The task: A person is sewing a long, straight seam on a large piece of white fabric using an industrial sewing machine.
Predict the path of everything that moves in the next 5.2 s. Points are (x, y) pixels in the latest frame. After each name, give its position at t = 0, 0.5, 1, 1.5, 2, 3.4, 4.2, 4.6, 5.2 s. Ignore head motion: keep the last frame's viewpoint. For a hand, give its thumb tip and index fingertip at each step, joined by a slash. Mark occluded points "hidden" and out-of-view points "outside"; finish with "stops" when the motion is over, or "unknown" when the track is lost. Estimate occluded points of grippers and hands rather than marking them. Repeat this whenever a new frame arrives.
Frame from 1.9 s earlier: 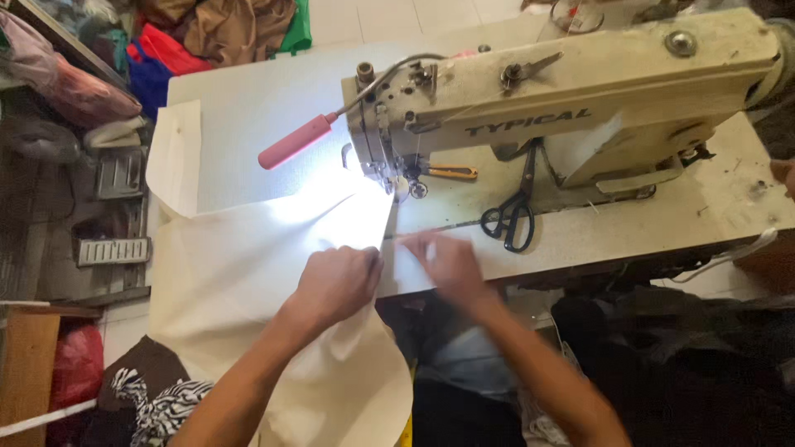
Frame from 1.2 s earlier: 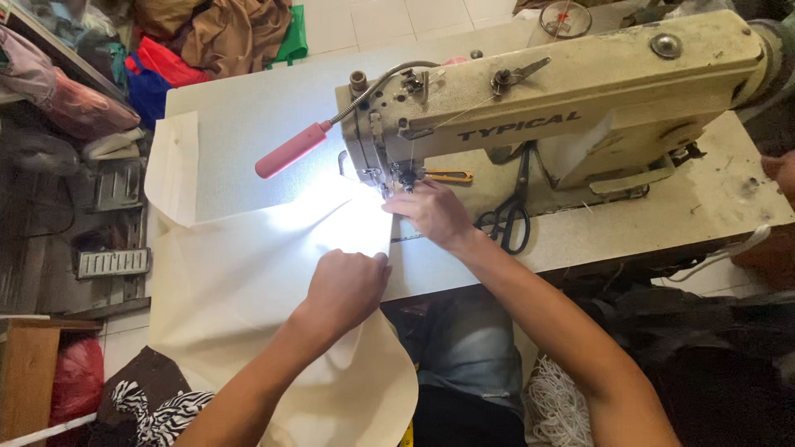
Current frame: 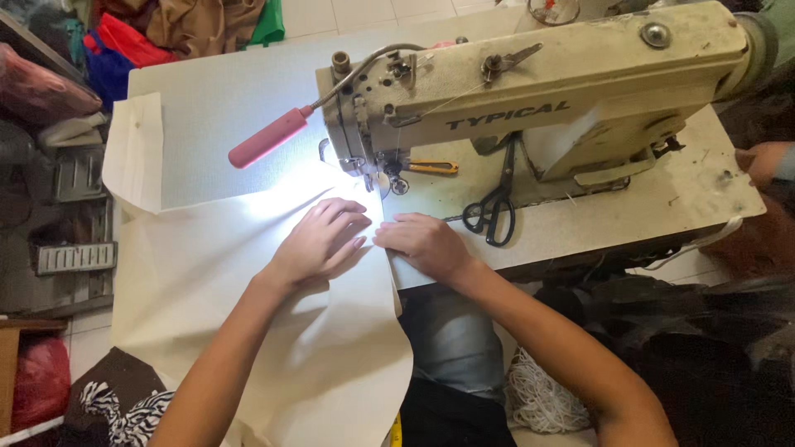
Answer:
large white fabric piece: (258, 292) (261, 278) (263, 277) (270, 274) (262, 293) (265, 285) (262, 281) (254, 266) (252, 229)
left hand: (363, 240)/(367, 220) (361, 208)/(362, 190) (357, 214)/(360, 200) (402, 420)/(391, 399) outside (325, 284)/(313, 269) (343, 287)/(355, 257) (339, 268)/(350, 239) (331, 222)/(340, 195)
right hand: (383, 246)/(378, 245) (374, 210)/(368, 211) (383, 232)/(372, 223) (410, 325)/(405, 310) (397, 358)/(397, 370) (399, 302)/(387, 295) (392, 298)/(381, 293) (391, 277)/(382, 273) (379, 231)/(373, 229)

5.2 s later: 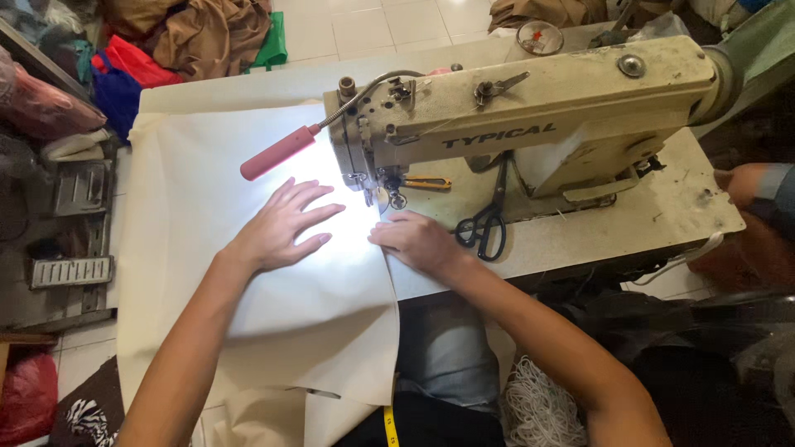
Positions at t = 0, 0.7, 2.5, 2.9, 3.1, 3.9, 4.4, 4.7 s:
large white fabric piece: (255, 242) (256, 242) (255, 226) (257, 221) (259, 230) (254, 239) (251, 238) (256, 242)
yellow utility knife: (426, 183) (450, 180) (463, 173) stops
sewing machine handwheel: (723, 82) hidden hidden (662, 127) (698, 92) stops
left hand: (330, 236)/(340, 210) (323, 224)/(336, 199) (403, 393)/(398, 336) (374, 368)/(383, 355) (373, 371)/(382, 363) (375, 375)/(374, 370) (363, 379)/(368, 367) (383, 388)/(385, 379)
right hand: (377, 245)/(371, 243) (392, 222)/(414, 168) (685, 126)/(677, 104) (675, 145)/(705, 114) (660, 158)/(718, 118) (428, 328)/(427, 321) (381, 366)/(372, 358) (397, 385)/(399, 405)

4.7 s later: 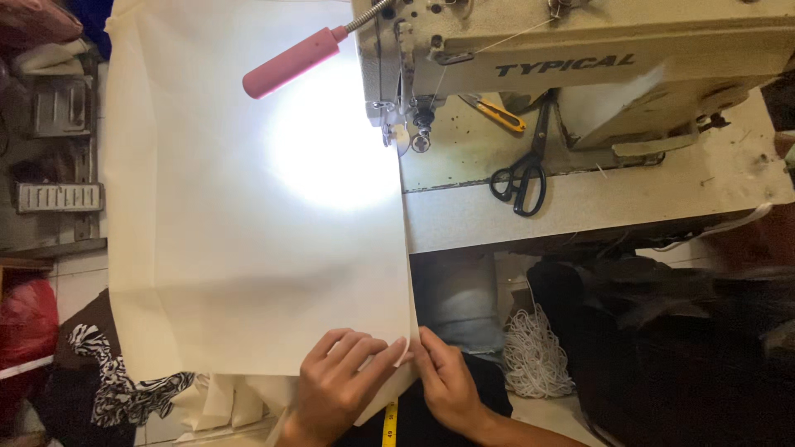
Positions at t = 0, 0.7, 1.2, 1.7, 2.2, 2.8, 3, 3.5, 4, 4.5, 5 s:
large white fabric piece: (257, 180) (261, 189) (258, 188) (258, 171) (258, 161) (253, 133) (255, 120) (253, 109) stops
left hand: (400, 352)/(402, 344) (414, 342)/(384, 328) (400, 309)/(379, 328) (360, 247)/(378, 213) (360, 230)/(375, 198) (356, 181)/(369, 150) (353, 169)/(366, 136) (355, 171)/(367, 140) (361, 208)/(371, 172) (359, 212)/(373, 173) (359, 214)/(372, 171)
right hand: (410, 345)/(410, 365) (406, 355)/(412, 365) (404, 261)/(387, 243) (409, 259)/(395, 255) (405, 238)/(394, 232) (399, 190)/(392, 185) (396, 178)/(387, 174) (391, 225)/(377, 211) (401, 260)/(387, 267) (410, 263)/(394, 272) (410, 263)/(397, 274)

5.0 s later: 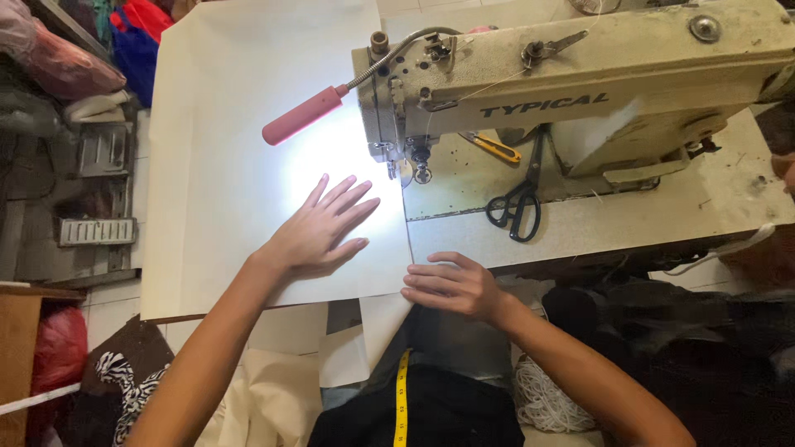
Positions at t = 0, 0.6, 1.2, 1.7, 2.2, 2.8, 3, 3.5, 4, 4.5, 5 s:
large white fabric piece: (276, 154) (274, 159) (274, 157) (275, 150) (273, 140) stops
left hand: (366, 244)/(378, 204) (369, 250)/(378, 204) (369, 246)/(378, 202) (368, 232)/(375, 190) (361, 198)/(368, 158) (383, 236)/(384, 227) (387, 231)/(386, 229) (378, 239)/(382, 236) stops
right hand: (413, 288)/(400, 298) (417, 301)/(400, 299) (414, 296)/(403, 294) (412, 278)/(402, 276) (402, 241)/(397, 240) stops

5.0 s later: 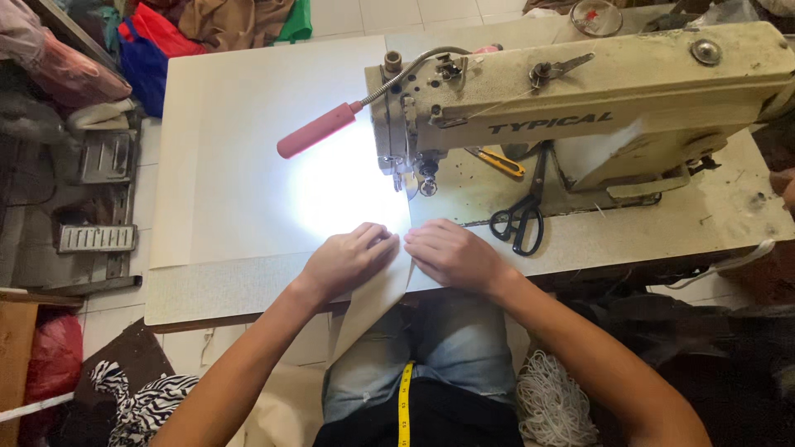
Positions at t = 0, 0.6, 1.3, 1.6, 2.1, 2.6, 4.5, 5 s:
large white fabric piece: (281, 150) (278, 140) (278, 137) stops
sewing machine handwheel: hidden hidden hidden hidden hidden hidden (794, 65) outside
left hand: (389, 252)/(391, 246) (383, 230)/(387, 223) (383, 216)/(382, 212) (384, 218)/(384, 212) (384, 217)/(383, 211) (385, 217)/(383, 211) (389, 207)/(387, 198) (391, 208)/(390, 200)
right hand: (408, 256)/(404, 250) (404, 232)/(405, 230) (403, 218)/(400, 214) (405, 219)/(401, 214) (405, 219)/(400, 214) (406, 218)/(401, 213) outside/(792, 40) outside

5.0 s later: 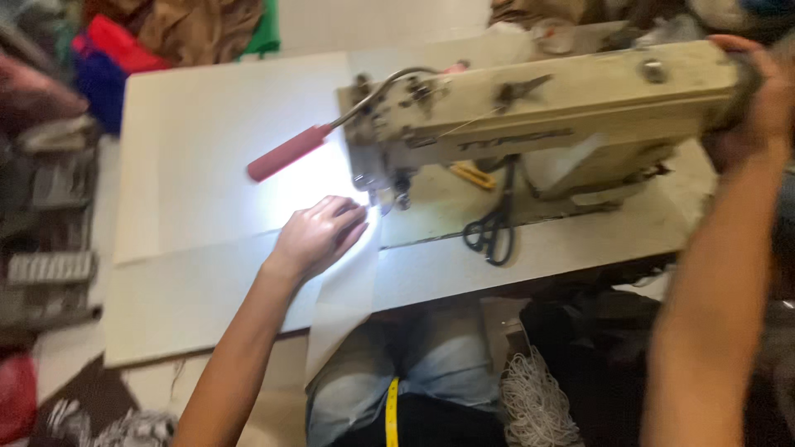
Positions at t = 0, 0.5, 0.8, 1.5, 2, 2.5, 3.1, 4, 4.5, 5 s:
large white fabric piece: (238, 156) (251, 163) (254, 164) (252, 160) (247, 159) (231, 157) (228, 160) (231, 158) stops
left hand: (363, 224)/(362, 216) (367, 227)/(367, 214) (366, 230)/(367, 216) (367, 226)/(367, 213) (365, 224)/(366, 214) (353, 215)/(354, 215) (348, 214)/(349, 214) (355, 215)/(351, 214) (351, 208)/(352, 207) (349, 209)/(351, 207)
right hand: (750, 47)/(722, 38) outside outside/(732, 32) outside/(786, 9) outside (446, 192)/(449, 171) (441, 182)/(444, 180) (397, 204)/(400, 196) (383, 198)/(394, 203) (380, 199)/(390, 201)

